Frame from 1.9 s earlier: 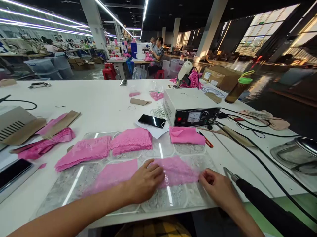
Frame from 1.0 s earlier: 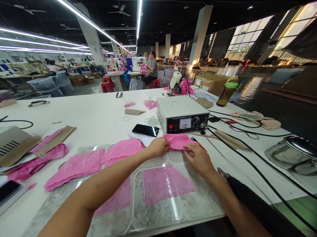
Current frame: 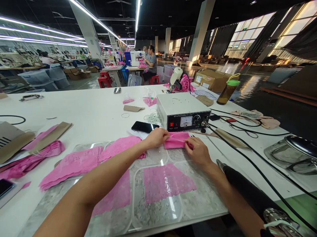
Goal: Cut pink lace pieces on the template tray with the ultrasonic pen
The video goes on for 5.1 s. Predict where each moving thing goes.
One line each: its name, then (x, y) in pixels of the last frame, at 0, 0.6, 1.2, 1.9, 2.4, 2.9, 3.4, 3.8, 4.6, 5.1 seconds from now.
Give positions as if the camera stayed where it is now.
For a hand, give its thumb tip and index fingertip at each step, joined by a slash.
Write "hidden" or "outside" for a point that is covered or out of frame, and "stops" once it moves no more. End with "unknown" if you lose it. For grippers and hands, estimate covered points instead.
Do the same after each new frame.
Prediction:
sheer pink fabric piece: (177, 138) (163, 179) (166, 181) (166, 181) (167, 183) (179, 183) (149, 185) (114, 195) (105, 202) (103, 203)
left hand: (172, 139)/(171, 135) (153, 193)/(152, 198) (153, 196)/(153, 204) (148, 194)/(154, 201) (149, 194)/(154, 201) (191, 198)/(182, 183) (143, 173)/(141, 172) (103, 194)/(98, 197) (86, 202)/(89, 205) (76, 214)/(76, 219)
right hand: (186, 143)/(183, 143) (188, 186)/(178, 186) (191, 189)/(181, 187) (189, 186)/(190, 191) (190, 184)/(192, 192) (190, 180)/(191, 186) (153, 192)/(160, 182) (142, 186)/(143, 189) unknown

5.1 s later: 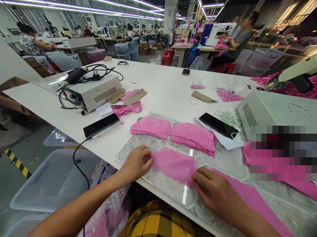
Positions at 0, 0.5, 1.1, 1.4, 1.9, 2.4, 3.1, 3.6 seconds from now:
sheer pink fabric piece: (174, 166) (174, 165) (174, 167) (172, 167) (173, 166) (171, 165) (176, 158) (176, 158)
left hand: (150, 157)/(149, 161) (148, 160)/(148, 164) (147, 161)/(148, 164) (147, 162)/(148, 165) (148, 162)/(148, 165) (146, 161)/(148, 164) (167, 170)/(174, 174) (213, 181)/(229, 184)
right hand: (195, 178)/(192, 183) (199, 172)/(196, 177) (172, 148)/(170, 149) (171, 147)/(169, 150) (170, 147)/(170, 150) (164, 144)/(164, 149) (252, 192)/(246, 191) outside/(302, 233)

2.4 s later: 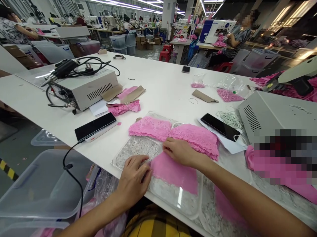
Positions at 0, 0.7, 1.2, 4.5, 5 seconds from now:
sheer pink fabric piece: (175, 172) (182, 161) stops
left hand: (148, 168)/(150, 172) (172, 179)/(180, 184) (221, 191)/(238, 194) (215, 198)/(222, 190) (221, 196)/(235, 194)
right hand: (167, 148)/(166, 153) (264, 204)/(257, 203) outside unknown

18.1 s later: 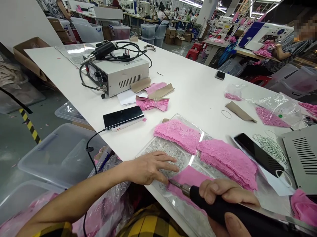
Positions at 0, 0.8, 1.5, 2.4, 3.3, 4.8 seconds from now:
black ultrasonic pen: hidden (303, 218) (291, 210) (281, 211) (266, 208) outside
left hand: (158, 174)/(166, 186) (184, 184)/(188, 180) (183, 183)/(189, 179) (172, 187)/(180, 186) (165, 190)/(177, 192) (184, 177)/(192, 176)

